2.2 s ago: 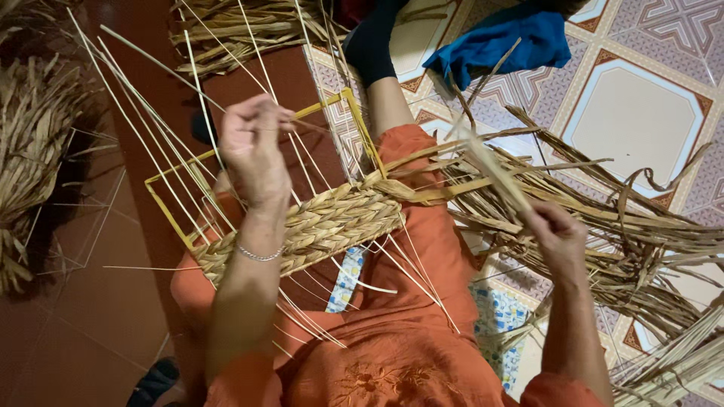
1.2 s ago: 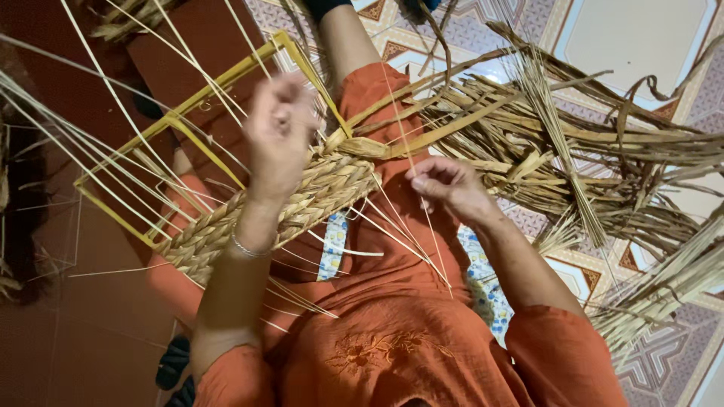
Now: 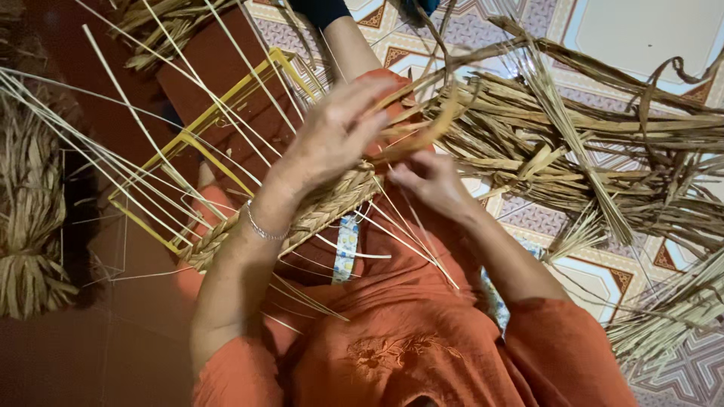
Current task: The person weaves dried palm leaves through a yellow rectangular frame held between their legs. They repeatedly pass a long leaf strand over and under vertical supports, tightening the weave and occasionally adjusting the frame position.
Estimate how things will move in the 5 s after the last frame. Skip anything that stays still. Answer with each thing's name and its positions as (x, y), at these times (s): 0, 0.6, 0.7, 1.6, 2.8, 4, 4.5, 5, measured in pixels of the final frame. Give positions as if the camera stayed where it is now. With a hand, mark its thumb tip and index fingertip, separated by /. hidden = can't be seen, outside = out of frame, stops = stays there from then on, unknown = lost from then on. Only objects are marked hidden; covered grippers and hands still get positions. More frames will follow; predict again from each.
single thin pale stick: (412, 213) (402, 220) (403, 218) (389, 202) hidden hidden hidden hidden
long dried leaf strand: (439, 124) (432, 127) (432, 122) (390, 76) (332, 201) (294, 221) (325, 219) (267, 218)
long dried leaf strand: (428, 81) (416, 94) (416, 88) (245, 233) (271, 225) (257, 216) (307, 229) (265, 231)
left hand: (377, 113)/(388, 92) (376, 120)/(370, 112) (376, 119)/(369, 110) (323, 185)/(336, 162) (327, 136)/(334, 136) (297, 131)/(278, 143) (314, 283)/(319, 269) (314, 175)/(318, 159)
right hand: (391, 173)/(385, 162) (369, 162)/(366, 153) (367, 163)/(363, 154) (353, 121)/(355, 125) (354, 125)/(342, 140) (353, 160)/(361, 124) (354, 152)/(324, 141) (342, 154)/(328, 141)

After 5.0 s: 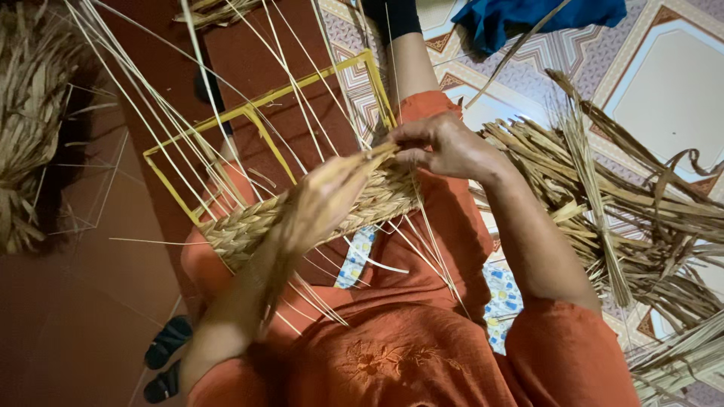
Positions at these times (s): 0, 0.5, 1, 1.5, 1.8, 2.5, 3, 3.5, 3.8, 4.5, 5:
long dried leaf strand: (311, 203) (311, 153) (318, 149) (312, 180) (287, 153) (302, 186) (304, 175) (296, 120) (298, 117) (318, 146) (341, 248)
long dried leaf strand: (322, 215) (353, 206) (361, 206) (361, 214) (348, 214) (339, 211) (308, 158) (284, 154) (292, 149) (292, 164) (312, 190)
left hand: (365, 174)/(373, 160) (372, 146)/(369, 130) (370, 151)/(369, 138) (325, 163)/(364, 147) (324, 188)/(277, 122) (315, 186)/(318, 183) (288, 158)/(294, 149) (358, 123)/(358, 109) (348, 138)/(344, 132) (312, 178)/(339, 171) (331, 172)/(331, 170)
right hand: (395, 161)/(383, 145) (396, 144)/(400, 138) (399, 141)/(400, 137) (384, 143)/(384, 132) (381, 143)/(383, 139) (373, 136)/(391, 98) (371, 160)/(366, 148) (379, 149)/(380, 144) (378, 144)/(383, 141) (371, 144)/(375, 136) (369, 158)/(376, 154)

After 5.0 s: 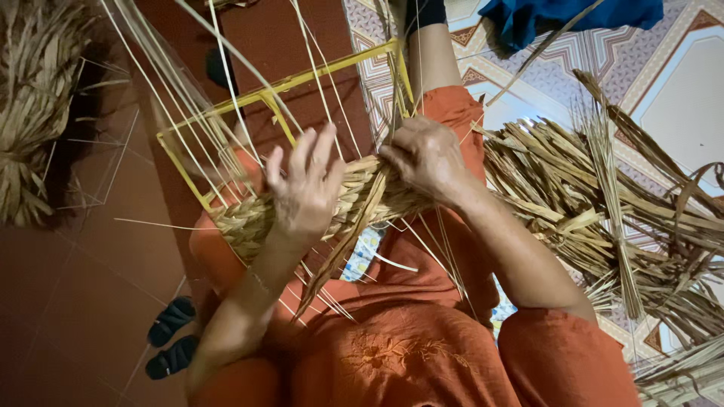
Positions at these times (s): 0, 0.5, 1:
long dried leaf strand: (348, 240) (357, 212) (279, 140)
long dried leaf strand: (322, 179) (300, 177) (291, 183)
left hand: (342, 161)/(343, 160) (354, 228)/(342, 194) (337, 169)/(337, 159)
right hand: (382, 150)/(390, 146) (377, 148)/(369, 134) (371, 155)/(377, 151)

